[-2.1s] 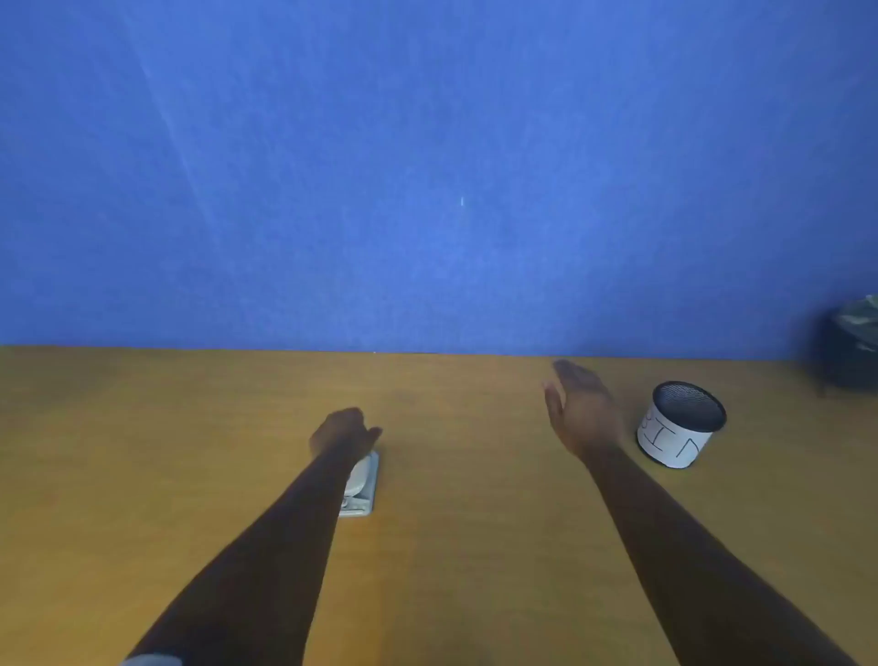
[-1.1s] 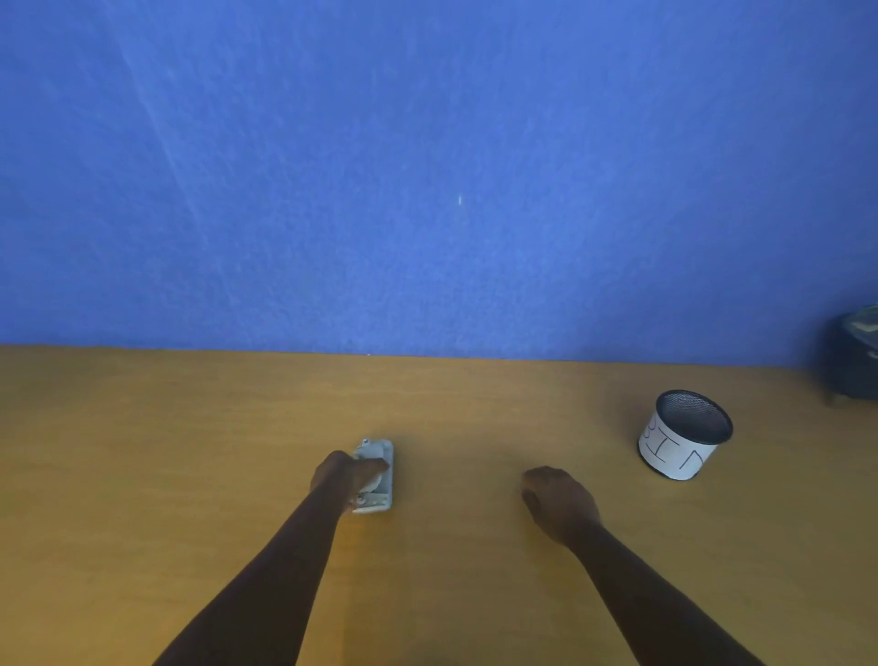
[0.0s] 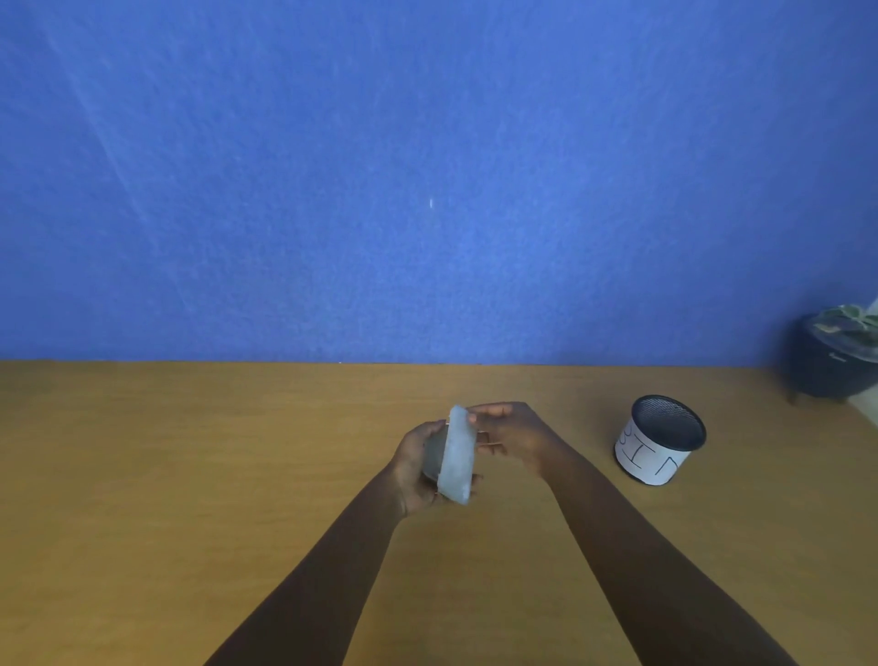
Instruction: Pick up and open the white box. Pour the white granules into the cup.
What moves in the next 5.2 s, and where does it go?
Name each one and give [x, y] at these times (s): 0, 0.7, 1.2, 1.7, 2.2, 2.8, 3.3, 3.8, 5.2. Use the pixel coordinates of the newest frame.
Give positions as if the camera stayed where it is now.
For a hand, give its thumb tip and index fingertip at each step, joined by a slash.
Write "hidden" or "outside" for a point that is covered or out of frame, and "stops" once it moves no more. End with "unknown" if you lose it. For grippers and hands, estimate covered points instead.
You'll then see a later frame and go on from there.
white-gray hole punch (box body): [443, 455] [453, 438] [449, 442] [435, 431] [439, 439] [458, 438] [453, 440] [454, 437] [353, 491]
left hand: [447, 424]/[468, 445] [478, 415]/[442, 411] [473, 409]/[443, 418] [454, 394]/[428, 416] [455, 405]/[437, 427] [478, 415]/[440, 417] [474, 419]/[438, 428] [473, 411]/[442, 432] [372, 471]/[333, 481]
right hand: [467, 417]/[460, 419] [476, 409]/[461, 420] [477, 411]/[455, 422] [458, 441]/[436, 442] [457, 437]/[441, 444] [466, 429]/[448, 432] [467, 431]/[454, 437] [465, 437]/[457, 445] [483, 465]/[478, 467]

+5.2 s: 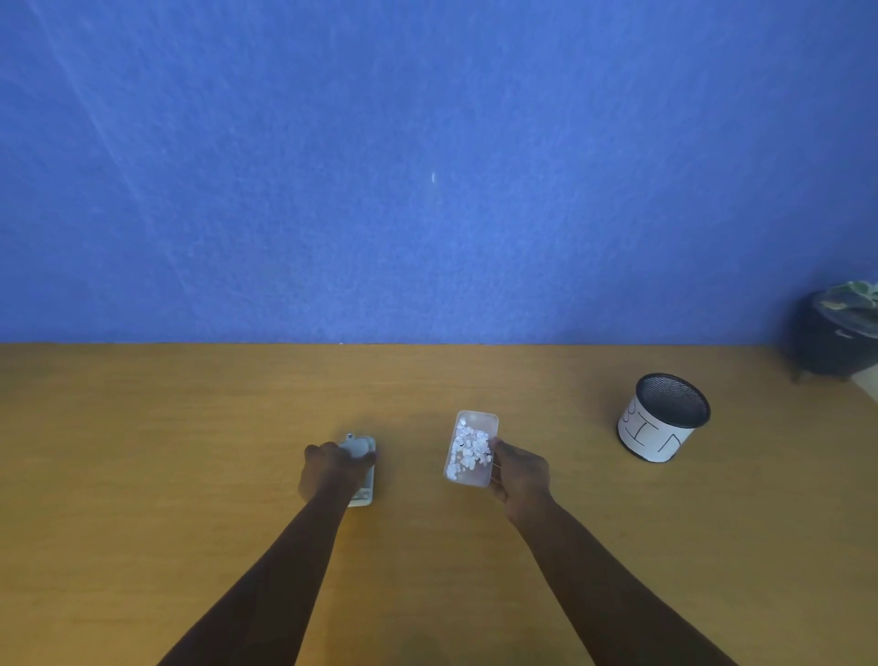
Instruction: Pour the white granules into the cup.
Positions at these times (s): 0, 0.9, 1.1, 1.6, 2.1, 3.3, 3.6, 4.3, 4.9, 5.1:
translucent white plastic tray: [472, 448] [480, 441] [487, 427] [565, 395] [685, 393] [688, 401] [682, 396] stops
pile of white granules: [471, 449] [479, 442] [484, 426] [563, 396] [686, 395] [680, 406] [677, 400] hidden hidden hidden
left hand: [376, 451]/[338, 460] [462, 422]/[466, 427] [466, 411]/[471, 418] [535, 385]/[546, 393] [616, 424]/[642, 394] [613, 432]/[649, 392] stops
right hand: [488, 444]/[482, 446] [495, 433]/[491, 441] [500, 410]/[510, 422] [555, 419]/[581, 404] [684, 420]/[706, 410] [705, 417]/[711, 382] [706, 409]/[700, 369] [699, 408]/[669, 369] [703, 401]/[673, 363] [701, 400]/[675, 363]

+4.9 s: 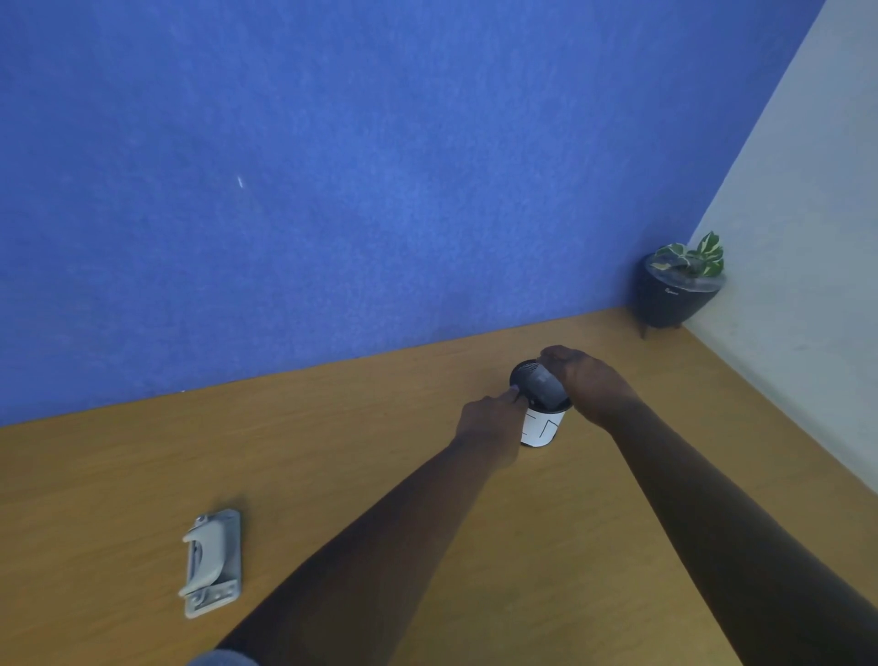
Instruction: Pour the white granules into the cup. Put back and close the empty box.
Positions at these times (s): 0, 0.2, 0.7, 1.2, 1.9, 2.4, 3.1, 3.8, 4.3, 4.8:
white-gray hole punch (box body): [213, 562] [213, 562] [213, 562] [213, 562] [213, 562] [213, 562] [224, 555] [297, 481] [330, 498] [333, 493]
translucent white plastic tray: [545, 384] [545, 384] [557, 375] [565, 373] [457, 410] [399, 468] [364, 490] [342, 503] [340, 538] hidden
left hand: [498, 433]/[524, 387] [498, 433]/[524, 385] [499, 435]/[523, 387] [499, 434]/[525, 386] [434, 396]/[435, 397] [287, 463]/[274, 459] [242, 540]/[201, 552] [306, 458]/[291, 476] [347, 467]/[317, 484] [347, 464]/[318, 483]
right hand: [568, 383]/[538, 350] [567, 383]/[540, 350] [590, 391]/[570, 350] [591, 393]/[583, 349] [485, 410]/[476, 414] [418, 479]/[414, 479] [382, 500]/[380, 501] [359, 517]/[357, 512] [352, 517]/[343, 513] [354, 505]/[342, 504]

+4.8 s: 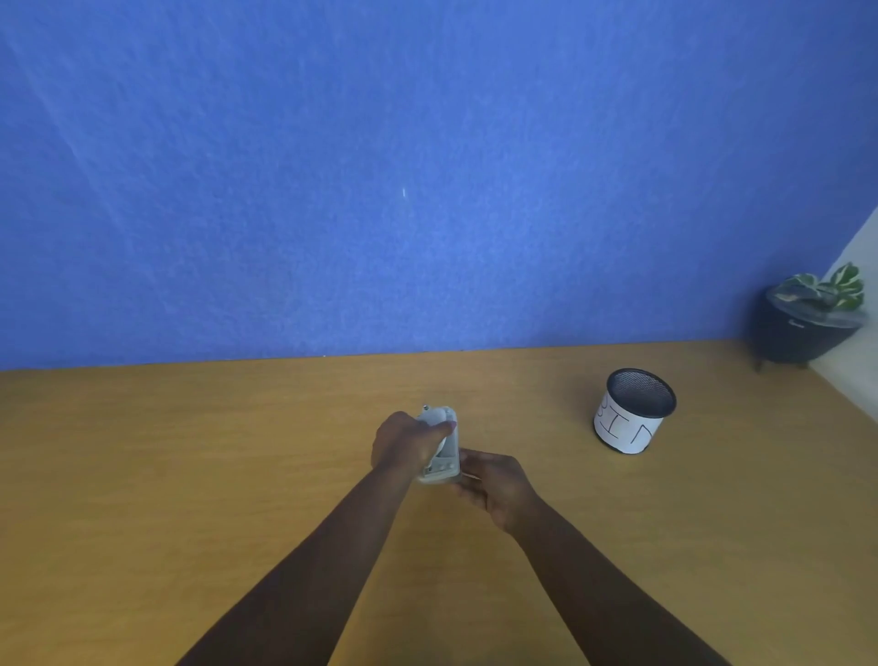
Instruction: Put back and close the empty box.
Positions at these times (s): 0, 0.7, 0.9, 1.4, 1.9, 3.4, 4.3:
white-gray hole punch (box body): [439, 444] [444, 443] [444, 440] [434, 444] [451, 458] [445, 430] [396, 433]
left hand: [453, 422]/[425, 437] [467, 428]/[441, 448] [419, 405]/[417, 418] [420, 426]/[427, 420] [437, 438]/[449, 427] [447, 413]/[436, 425] [414, 428]/[399, 442]
right hand: [455, 457]/[443, 457] [459, 456]/[449, 458] [460, 452]/[449, 453] [450, 455]/[442, 457] [465, 423]/[464, 426] [457, 457]/[448, 456] [452, 454]/[446, 459]

